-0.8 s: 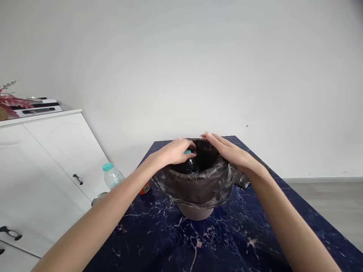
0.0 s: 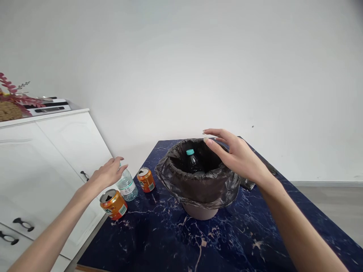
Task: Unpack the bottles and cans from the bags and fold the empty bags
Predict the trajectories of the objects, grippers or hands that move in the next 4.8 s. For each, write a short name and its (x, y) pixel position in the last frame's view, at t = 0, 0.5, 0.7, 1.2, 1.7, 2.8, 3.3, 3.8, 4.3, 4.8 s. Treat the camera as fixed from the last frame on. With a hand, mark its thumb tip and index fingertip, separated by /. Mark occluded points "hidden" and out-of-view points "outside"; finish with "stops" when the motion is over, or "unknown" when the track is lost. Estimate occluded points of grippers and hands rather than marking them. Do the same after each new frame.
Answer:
clear plastic bottle with teal cap: (126, 184) (128, 128) (170, 128) (205, 153) (206, 157) stops
orange soda can: (146, 180) (146, 180) (146, 180) (146, 180) (146, 180) (146, 180) (147, 180) (162, 127) (192, 161) hidden
left hand: (127, 164)/(123, 161) (124, 123)/(114, 105) (166, 109)/(157, 92) (209, 134)/(208, 128) (200, 128)/(199, 122) (171, 135)/(175, 136) (151, 181)/(151, 171) (161, 131)/(150, 116) (200, 169)/(196, 147) (174, 143)/(176, 143)
right hand: (206, 140)/(202, 133) (204, 142)/(201, 135) (209, 135)/(205, 133) (210, 135)/(204, 134) (207, 141)/(203, 130) (203, 145)/(197, 152) (212, 135)/(200, 141) (214, 134)/(203, 137) (216, 134)/(205, 137) (210, 140)/(203, 141)

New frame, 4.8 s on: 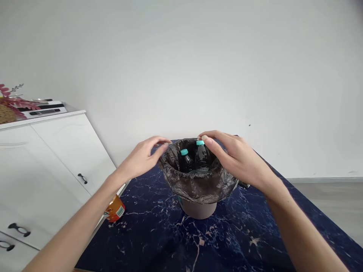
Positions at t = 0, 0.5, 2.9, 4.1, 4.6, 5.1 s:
orange soda can: (115, 209) (112, 209) (196, 156) stops
black translucent trash bag: (199, 185) (199, 185) (199, 182) (200, 143) (196, 150) (198, 149)
left hand: (170, 144)/(172, 144) (110, 213)/(115, 194) (160, 130)/(153, 131) (137, 125)/(123, 129) (148, 156)/(144, 159) (169, 146)/(174, 142)
right hand: (204, 140)/(198, 141) (198, 146)/(195, 144) (214, 146)/(215, 147) (261, 114)/(264, 118) (249, 130)/(250, 132) (220, 157)/(209, 147)

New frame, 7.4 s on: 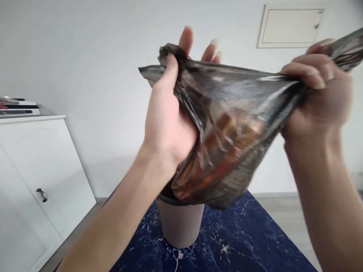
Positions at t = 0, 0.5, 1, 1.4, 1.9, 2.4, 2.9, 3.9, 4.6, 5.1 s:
black translucent trash bag: (227, 132) (249, 183) (258, 213) (196, 218) (185, 214) (182, 228) (184, 245) (182, 240) (171, 230) (169, 233)

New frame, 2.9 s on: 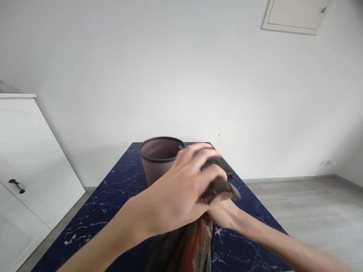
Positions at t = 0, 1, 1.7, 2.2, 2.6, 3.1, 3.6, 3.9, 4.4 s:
black translucent trash bag: (184, 242) (177, 232) (159, 221) (158, 224) (162, 231) (167, 239) (168, 238) (181, 231) (227, 188)
left hand: (222, 205)/(226, 186) (186, 189)/(185, 193) (181, 176)/(181, 168) (178, 176)/(177, 185) (157, 178)/(160, 187) (153, 185)/(153, 191) (154, 187)/(156, 195) (154, 197)/(161, 199) (165, 224)/(166, 224)
right hand: (193, 186)/(191, 198) (203, 194)/(196, 200) (195, 181)/(186, 182) (193, 188)/(182, 186) (206, 203)/(189, 195) (202, 208)/(197, 201) (173, 199)/(178, 205) (211, 192)/(215, 199) (264, 178)/(267, 184)

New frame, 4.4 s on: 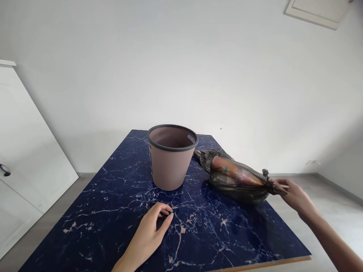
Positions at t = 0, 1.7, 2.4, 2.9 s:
black translucent trash bag: (238, 180) (235, 197) stops
crumpled black trash bag: (207, 157) hidden (199, 160) (181, 203)
left hand: (174, 215)/(174, 214) (171, 224)/(173, 228) (169, 223)/(172, 228) (172, 221)/(171, 214)

